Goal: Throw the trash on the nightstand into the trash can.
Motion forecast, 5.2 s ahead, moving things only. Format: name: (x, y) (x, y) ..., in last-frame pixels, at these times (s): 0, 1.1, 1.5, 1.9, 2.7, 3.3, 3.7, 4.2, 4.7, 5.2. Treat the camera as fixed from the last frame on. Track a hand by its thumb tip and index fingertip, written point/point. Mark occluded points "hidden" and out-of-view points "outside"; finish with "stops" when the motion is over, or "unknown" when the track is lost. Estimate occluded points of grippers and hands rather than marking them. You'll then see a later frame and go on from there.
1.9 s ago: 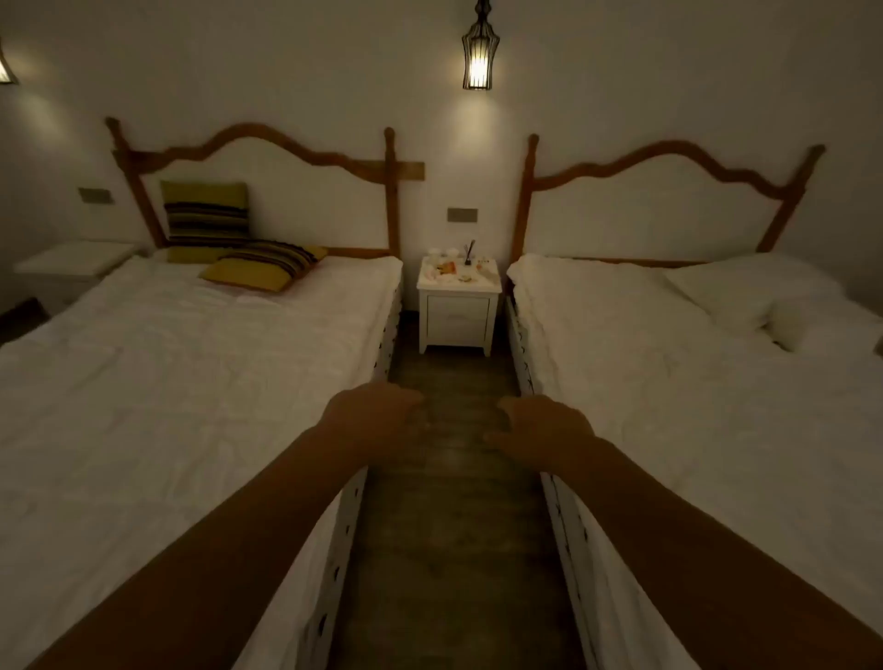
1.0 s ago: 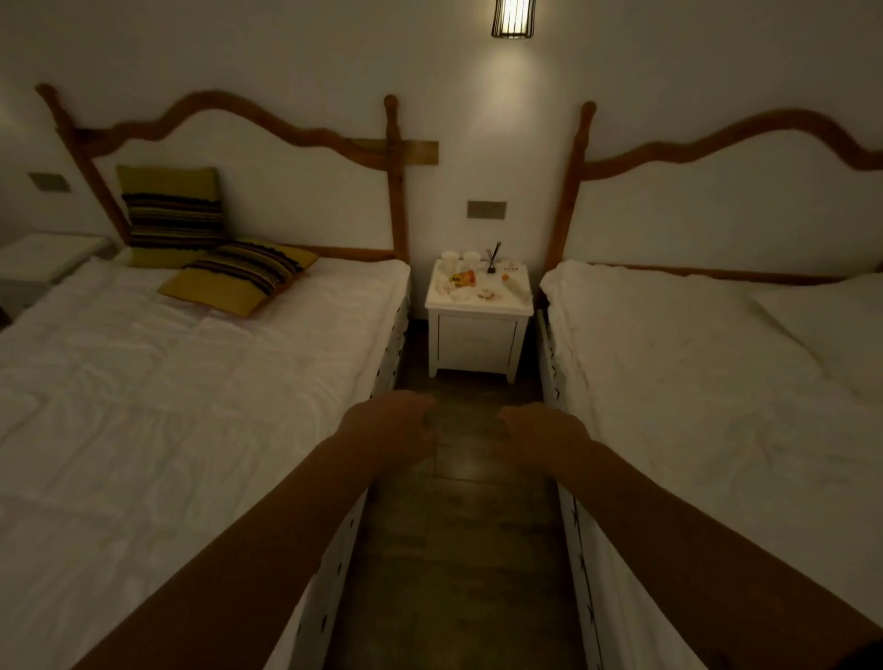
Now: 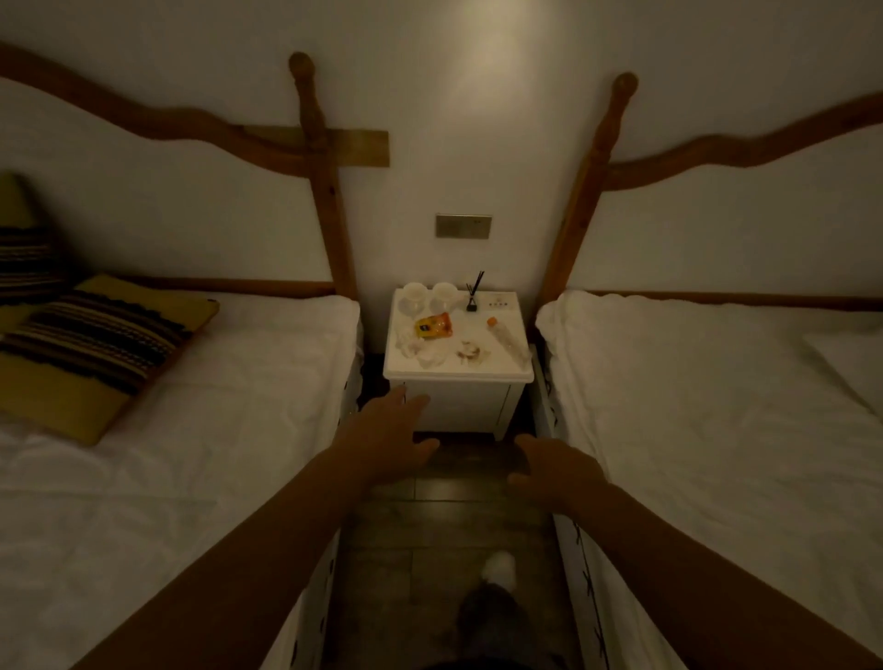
orange snack wrapper: (433, 326) (433, 326) (433, 326) (439, 317) (420, 307) (351, 296) (279, 377) outside hidden hidden
crumpled white tissue: (430, 355) (430, 355) (422, 351) (447, 330) (428, 321) (371, 308) (311, 379) outside hidden hidden
clear bottle with orange cap: (506, 340) (506, 340) (495, 338) (495, 337) (473, 324) (391, 292) (322, 363) outside hidden hidden
left hand: (439, 442)/(425, 390) (437, 354)/(414, 333) (414, 358)/(412, 349) (445, 337)/(438, 331) (420, 325)/(415, 319) (361, 312)/(335, 302) (309, 405)/(255, 392) outside unknown
right hand: (507, 473)/(517, 432) (491, 347)/(498, 326) (493, 349)/(496, 328) (492, 350)/(495, 328) (474, 334)/(473, 315) (404, 305)/(394, 281) (351, 371)/(323, 354) outside unknown

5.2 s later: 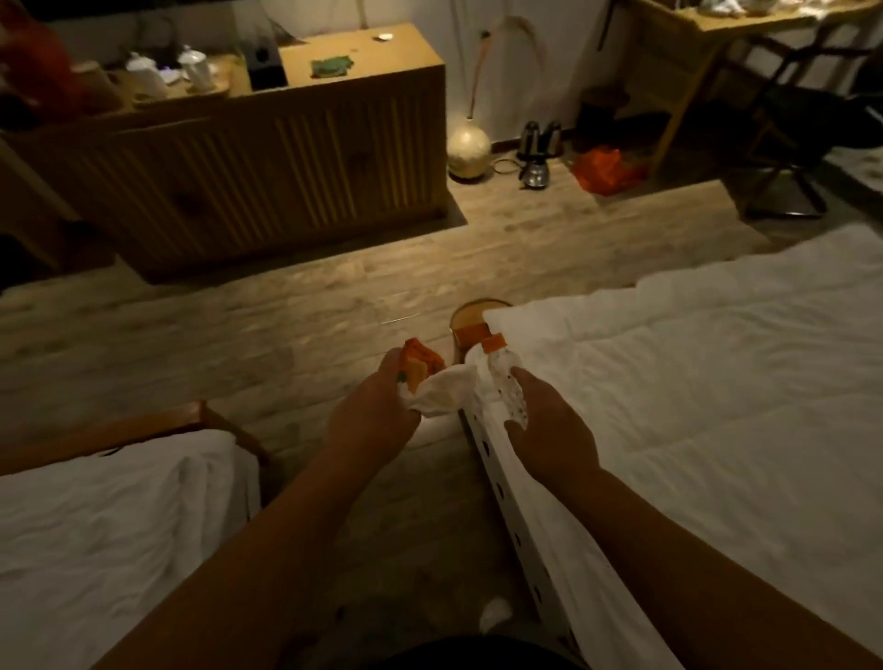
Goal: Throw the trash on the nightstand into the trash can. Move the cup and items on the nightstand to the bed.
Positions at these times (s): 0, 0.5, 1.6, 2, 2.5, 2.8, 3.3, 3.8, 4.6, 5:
orange snack wrapper: (419, 362) (337, 233) (454, 177) (476, 256) (486, 287) (488, 284) (488, 284) hidden hidden hidden
crumpled white tissue: (440, 391) (357, 257) (457, 204) (478, 277) (488, 308) (496, 305) (496, 305) hidden hidden hidden
clear bottle with orange cap: (508, 383) (411, 275) (477, 257) (486, 296) (492, 323) (494, 322) (490, 302) hidden hidden hidden
left hand: (429, 400)/(404, 343) (354, 276)/(329, 234) (456, 222)/(457, 211) (470, 290)/(475, 282) (482, 320)/(485, 309) (488, 311)/(491, 309) (493, 286)/(502, 278) (511, 220)/(534, 210) (438, 277)/(518, 290) (317, 496)/(406, 589)
right hand: (505, 410)/(518, 364) (409, 295)/(419, 266) (460, 259)/(470, 261) (473, 289)/(483, 294) (483, 318)/(496, 323) (483, 317)/(497, 326) (485, 296)/(502, 302) (509, 238)/(543, 247) (421, 323)/(441, 403) (279, 527)/outside

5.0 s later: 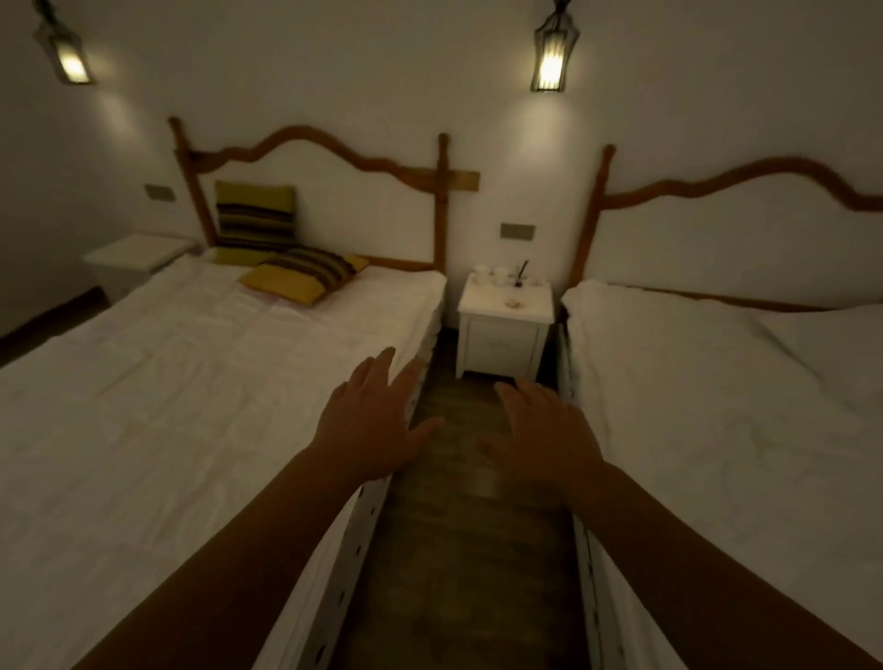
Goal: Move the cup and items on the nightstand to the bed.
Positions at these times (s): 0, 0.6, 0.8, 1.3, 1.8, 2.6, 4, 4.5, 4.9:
white cup: (481, 273) (481, 273) (481, 273) (481, 273) (481, 273) (481, 273) (441, 275) (366, 317) (342, 355)
white cup: (501, 275) (501, 275) (501, 275) (501, 275) (501, 275) (501, 275) (457, 270) (379, 303) (354, 338)
left hand: (442, 415)/(416, 347) (453, 295)/(443, 255) (447, 275)/(440, 242) (477, 237)/(469, 213) (474, 218)/(468, 202) (485, 249)/(480, 242) (448, 277)/(443, 269) (378, 315)/(363, 307) (354, 350)/(337, 344)
right hand: (471, 434)/(498, 376) (467, 314)/(493, 284) (467, 295)/(490, 270) (491, 254)/(506, 237) (491, 235)/(502, 222) (490, 258)/(499, 252) (456, 275)/(452, 268) (383, 310)/(370, 301) (359, 346)/(346, 336)

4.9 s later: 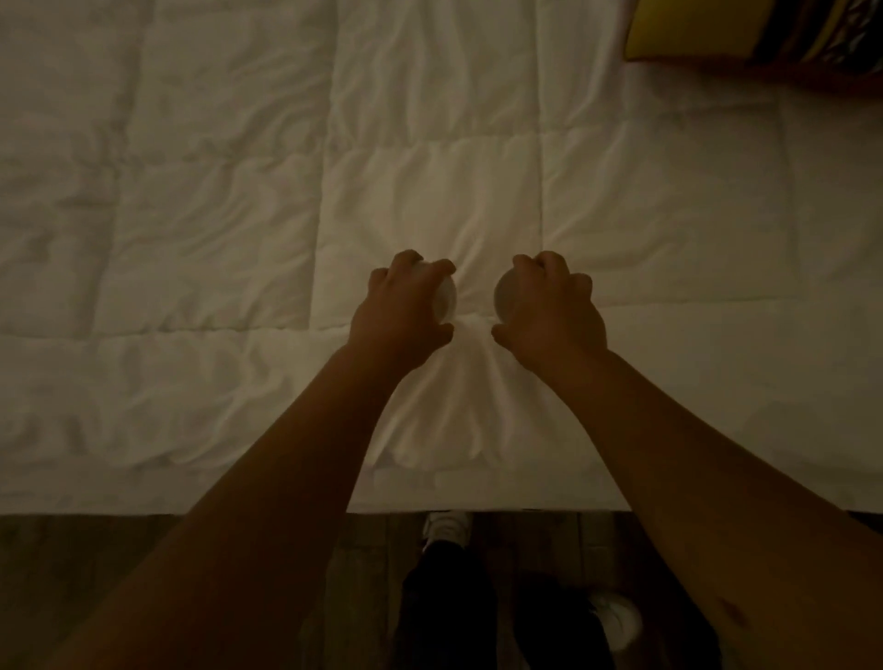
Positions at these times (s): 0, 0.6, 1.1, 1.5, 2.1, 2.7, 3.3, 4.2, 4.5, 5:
reed diffuser with white flower: outside outside outside outside outside outside outside (715, 337) (625, 308) (621, 310)
small white sign card: outside outside outside outside outside outside outside (795, 341) (686, 304) (687, 307)
left hand: (451, 327)/(448, 262) (458, 336)/(453, 262) (538, 320)/(524, 241) outside outside outside outside (723, 345)/(712, 321) (638, 308)/(635, 297) (643, 311)/(608, 282)
right hand: (490, 328)/(518, 264) (478, 335)/(508, 263) (521, 342)/(587, 261) outside outside outside outside (814, 343)/(805, 346) (705, 302)/(692, 299) (685, 319)/(692, 286)

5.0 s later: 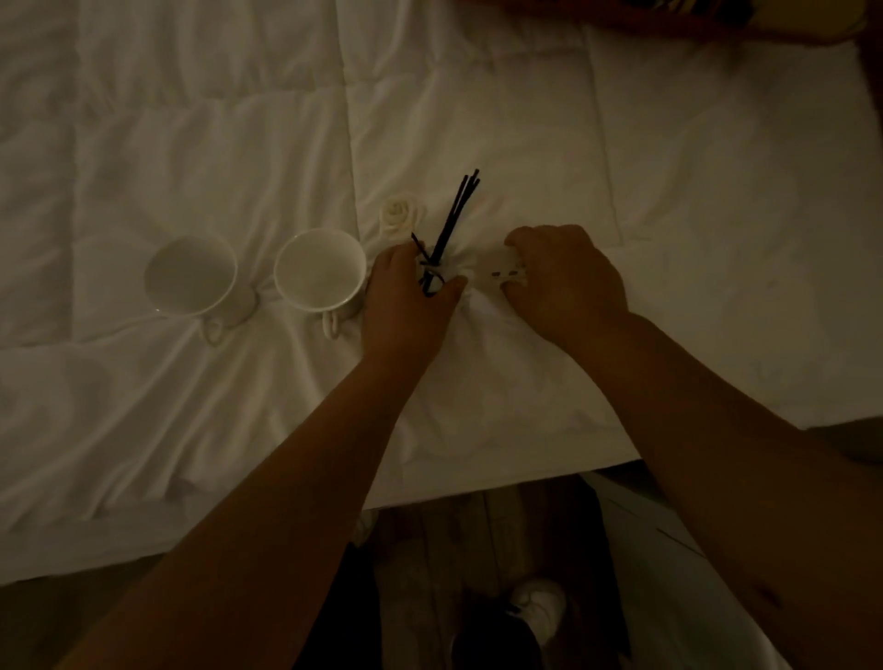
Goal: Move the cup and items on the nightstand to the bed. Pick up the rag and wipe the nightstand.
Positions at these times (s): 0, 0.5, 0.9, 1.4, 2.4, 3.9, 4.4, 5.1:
small white sign card: (505, 267) (514, 246) (514, 246) (514, 246) hidden hidden hidden hidden
left hand: (461, 276)/(427, 248) (455, 326)/(403, 273) (238, 526)/outside unknown
right hand: (505, 280)/(510, 244) (530, 299)/(543, 219) (415, 444)/(453, 238) unknown

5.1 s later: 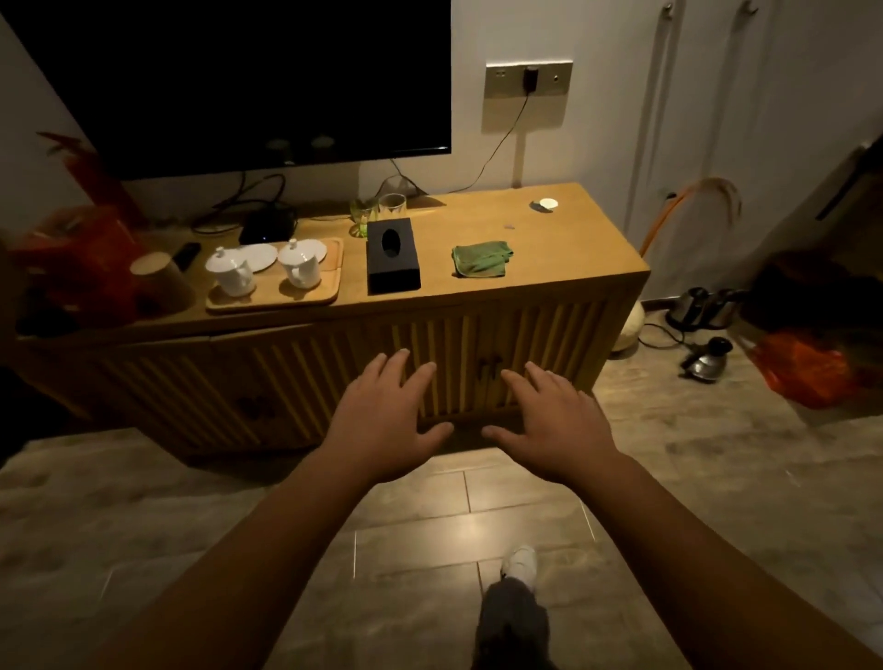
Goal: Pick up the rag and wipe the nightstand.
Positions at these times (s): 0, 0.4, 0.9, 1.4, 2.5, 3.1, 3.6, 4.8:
green rag: (481, 258) (481, 258) (481, 258) (475, 259) (478, 265) (495, 236) (572, 228) outside
left hand: (452, 419)/(431, 353) (476, 278)/(457, 242) (469, 235)/(460, 217) (466, 256)/(465, 244) (471, 266)/(465, 255) (484, 231)/(483, 225) (559, 213)/(568, 203) outside
right hand: (481, 425)/(506, 364) (498, 287)/(504, 250) (483, 249)/(489, 232) (485, 250)/(483, 238) (487, 268)/(486, 254) (505, 234)/(508, 233) (580, 230)/(593, 222) outside

